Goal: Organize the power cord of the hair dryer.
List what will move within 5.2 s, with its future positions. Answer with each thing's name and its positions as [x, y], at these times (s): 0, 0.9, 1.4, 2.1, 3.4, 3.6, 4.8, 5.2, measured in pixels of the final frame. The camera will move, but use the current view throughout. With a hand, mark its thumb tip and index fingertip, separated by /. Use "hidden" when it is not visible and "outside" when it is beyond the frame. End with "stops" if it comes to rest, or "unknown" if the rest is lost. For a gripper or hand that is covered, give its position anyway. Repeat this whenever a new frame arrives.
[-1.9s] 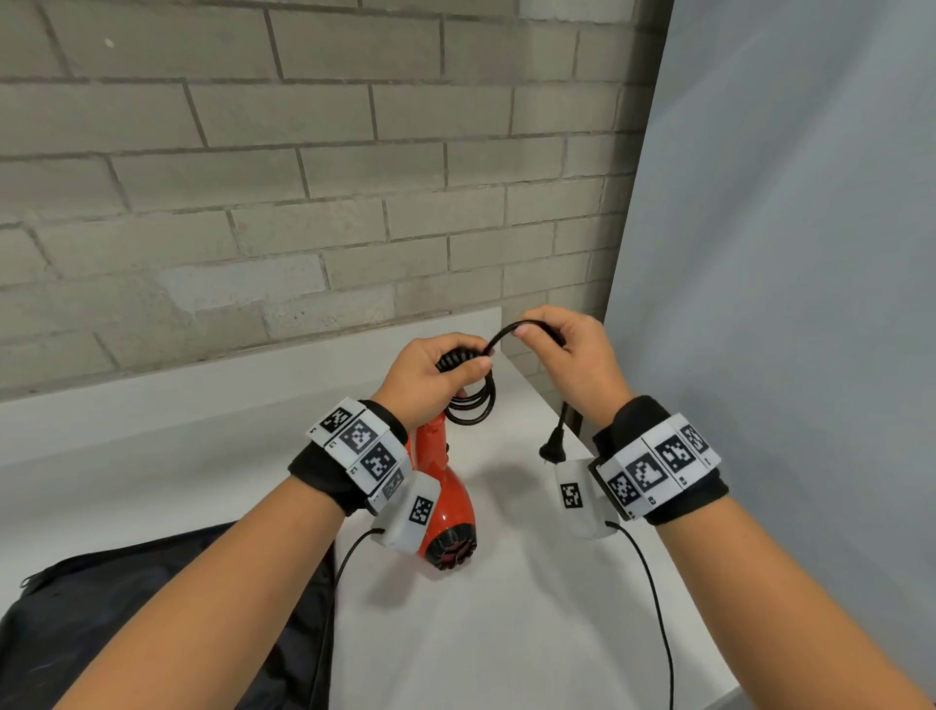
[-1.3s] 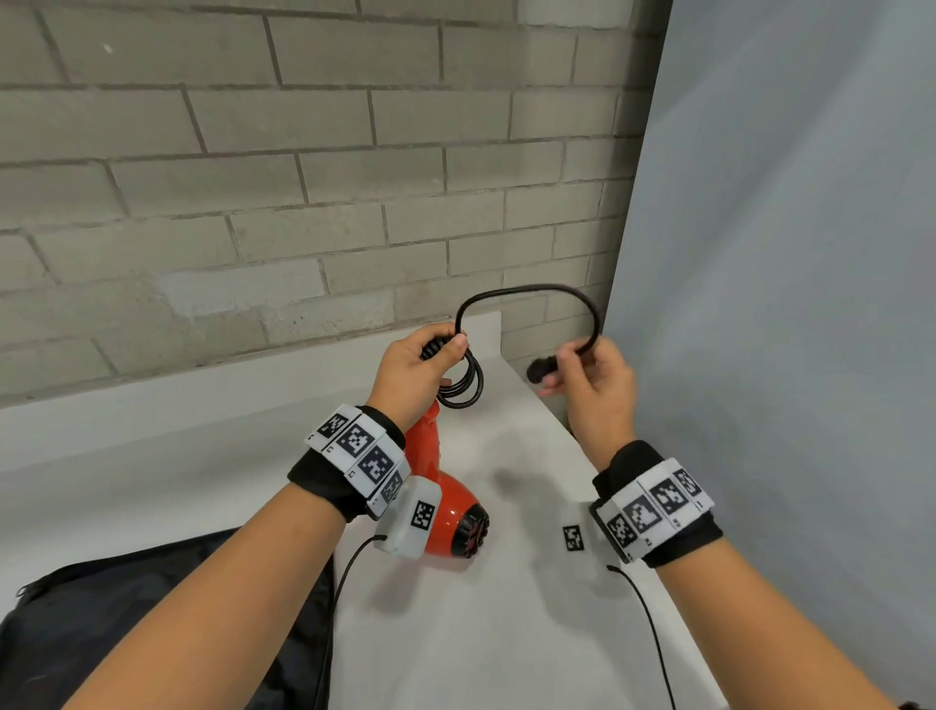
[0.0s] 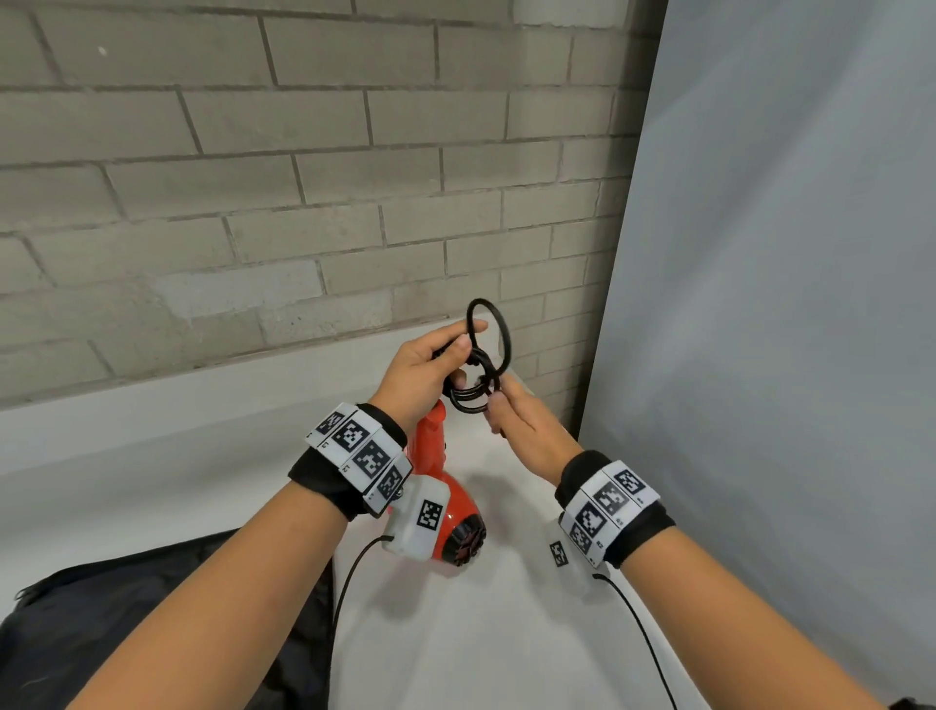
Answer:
left hand: [467, 338]/[484, 315] [490, 364]/[494, 339] [456, 343]/[453, 323] [462, 332]/[474, 321] [461, 337]/[467, 323] [468, 342]/[472, 327] [488, 353]/[489, 331] [457, 320]/[466, 317]
right hand: [484, 389]/[471, 389] [539, 301]/[531, 320] [532, 404]/[521, 408] [477, 356]/[486, 351] [505, 402]/[480, 404] [509, 341]/[470, 355] [509, 307]/[508, 312] [534, 378]/[515, 376]

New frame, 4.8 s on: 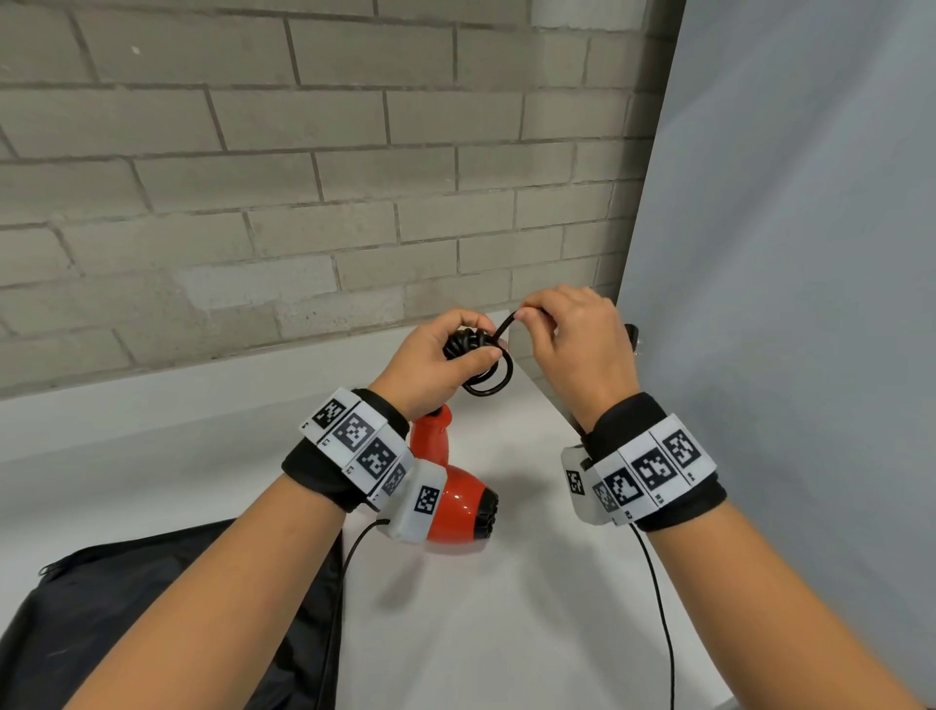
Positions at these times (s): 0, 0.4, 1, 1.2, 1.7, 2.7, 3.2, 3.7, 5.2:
red hair dryer with black cord: [450, 490] [450, 487] [434, 436] [435, 440] [440, 446] [453, 478] [457, 481] [459, 485] [480, 493]
left hand: [500, 347]/[502, 325] [470, 315]/[479, 312] [471, 301]/[492, 310] [475, 302]/[493, 310] [480, 311]/[501, 316] [487, 322]/[510, 323] [497, 337]/[504, 331] [519, 353]/[532, 347] [536, 356]/[554, 364]
right hand: [522, 303]/[520, 307] [544, 373]/[525, 371] [484, 343]/[505, 334] [487, 341]/[509, 345] [480, 342]/[512, 354] [479, 370]/[472, 337] [537, 356]/[535, 357] [568, 305]/[582, 293] [460, 539]/[456, 494]

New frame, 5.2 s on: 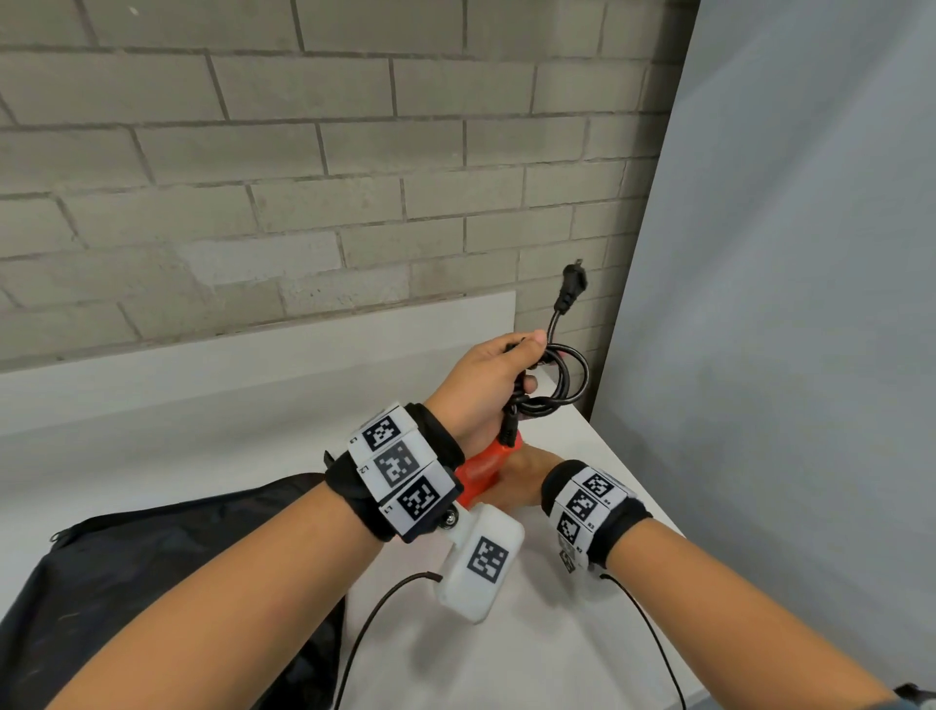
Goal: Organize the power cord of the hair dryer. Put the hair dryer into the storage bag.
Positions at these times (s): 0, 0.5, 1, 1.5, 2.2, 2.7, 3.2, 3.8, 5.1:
red hair dryer with black cord: [483, 470] [524, 450] [536, 467] [538, 461] stops
black zippered storage bag: [158, 578] [158, 578] [158, 578] [158, 578] [158, 578] [178, 594] [236, 595] [240, 615] [318, 621]
left hand: [542, 333]/[561, 342] [462, 383]/[476, 392] [424, 455]/[433, 457] [398, 482]/[387, 461] [236, 535]/[246, 472] [273, 418]/[283, 417] [318, 501]/[321, 499] [278, 483]/[306, 484] [270, 618]/[310, 539]
right hand: [462, 516]/[459, 472] [540, 494]/[534, 421] [548, 507]/[550, 440] [548, 496]/[542, 438] [313, 515]/[314, 478] [330, 480]/[357, 477] [410, 441]/[401, 477] [439, 507]/[413, 514] [451, 597]/[449, 524]

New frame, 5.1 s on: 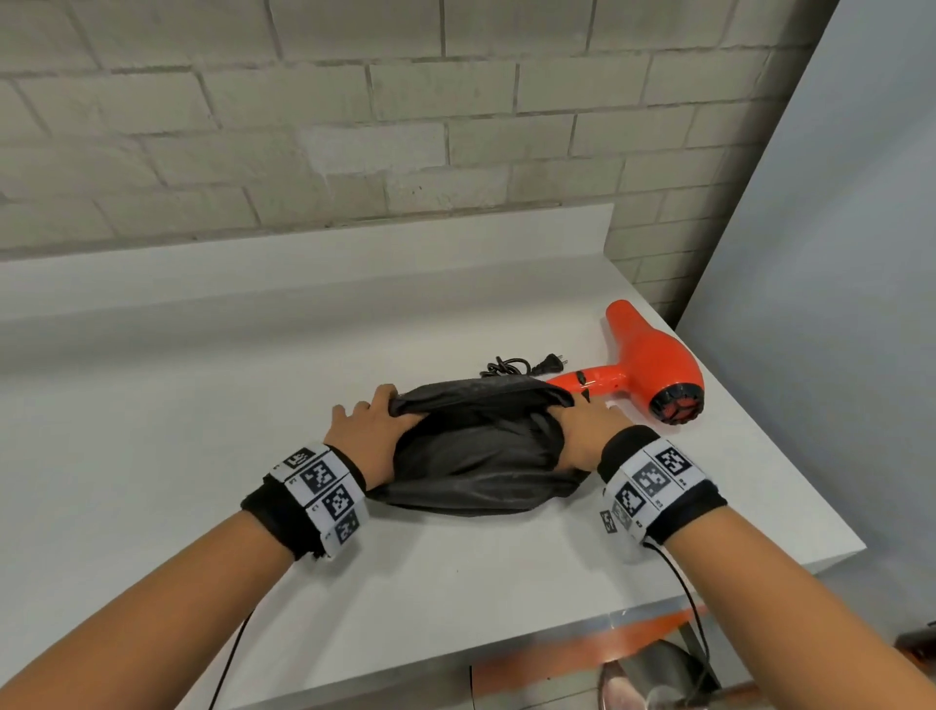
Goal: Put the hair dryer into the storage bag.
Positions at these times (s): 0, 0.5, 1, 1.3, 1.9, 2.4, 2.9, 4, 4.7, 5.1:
red hair dryer with black cord: [648, 367] [648, 363] [662, 335] [736, 205] [579, 229] [507, 272] [487, 306] [482, 268] [491, 288] hidden
black zippered storage bag: [477, 447] [434, 410] [434, 406] [442, 398] [465, 359] [465, 345] [451, 323] [500, 315] [491, 315] [501, 306]
left hand: [397, 463]/[427, 407] [352, 405]/[369, 356] [370, 405]/[378, 350] [369, 394]/[387, 344] [409, 366]/[438, 310] [377, 302]/[414, 267] [447, 225]/[464, 207] [479, 312]/[485, 214] [453, 299]/[457, 254] [437, 272]/[435, 287]
right hand: [551, 469]/[547, 411] [564, 385]/[592, 365] [590, 348]/[601, 334] [620, 249]/[640, 220] [547, 324]/[539, 293] [547, 357]/[526, 355] [535, 382]/[498, 372] [570, 356]/[591, 359] [629, 267]/[617, 257] [640, 247]/[643, 251]

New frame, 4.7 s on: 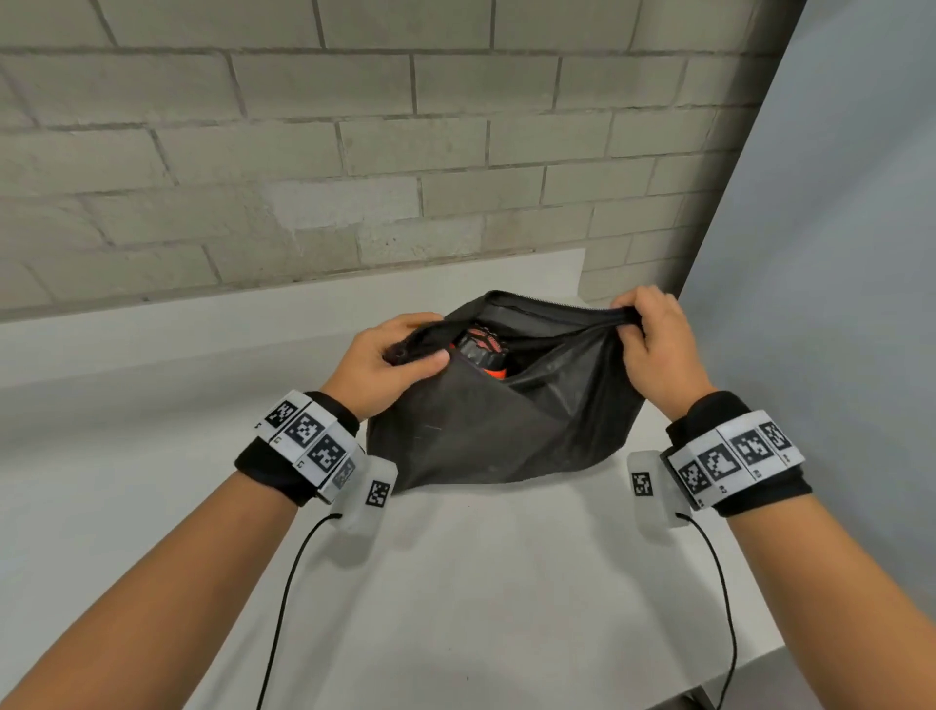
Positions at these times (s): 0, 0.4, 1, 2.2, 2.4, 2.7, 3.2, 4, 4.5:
black zippered storage bag: [505, 403] [515, 392] [483, 395] [468, 403] [472, 388] [497, 393] [494, 395] [510, 389] [547, 407]
left hand: [445, 366]/[446, 319] [425, 338]/[425, 355] [436, 334]/[432, 352] [416, 329]/[426, 337] [385, 317]/[395, 331] [365, 321]/[373, 328] [424, 401]/[424, 339] [383, 368]/[390, 353] [426, 382]/[455, 365]
right hand: [624, 324]/[609, 314] [633, 304]/[634, 307] [507, 327]/[489, 305] [450, 321]/[458, 346] [524, 296]/[525, 318] [656, 326]/[657, 347] [574, 379]/[578, 355] [633, 315]/[655, 293] [663, 335]/[645, 338]

